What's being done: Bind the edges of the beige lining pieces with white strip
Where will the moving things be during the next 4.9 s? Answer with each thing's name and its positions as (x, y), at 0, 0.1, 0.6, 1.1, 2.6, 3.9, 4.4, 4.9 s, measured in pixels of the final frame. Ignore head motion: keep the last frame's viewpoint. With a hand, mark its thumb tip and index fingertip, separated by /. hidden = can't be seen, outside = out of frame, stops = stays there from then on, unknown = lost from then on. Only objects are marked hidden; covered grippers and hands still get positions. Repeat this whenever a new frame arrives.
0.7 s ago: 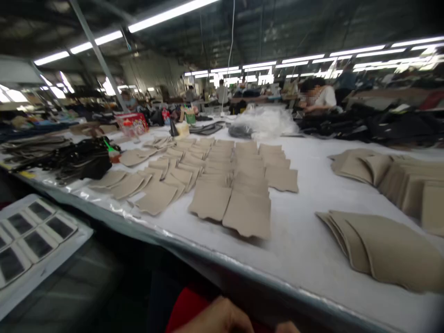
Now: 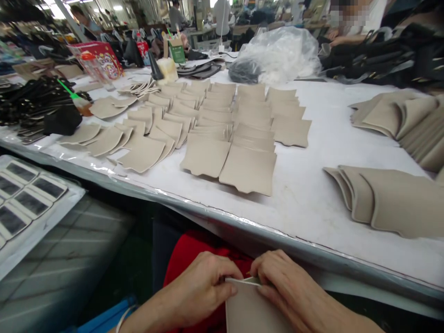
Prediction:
beige lining piece: (255, 313) (257, 314) (258, 317) (269, 318) (270, 315) hidden (299, 269) hidden
left hand: (233, 290)/(248, 293) (232, 291)/(248, 295) (248, 296)/(254, 302) (258, 293)/(266, 305) (256, 290)/(258, 299) (253, 286)/(240, 292) unknown
right hand: (263, 282)/(258, 293) (262, 281)/(260, 295) (263, 288)/(264, 301) (275, 297)/(269, 289) (284, 285)/(297, 305) (251, 289)/(264, 298) (334, 297)/(309, 283) unknown

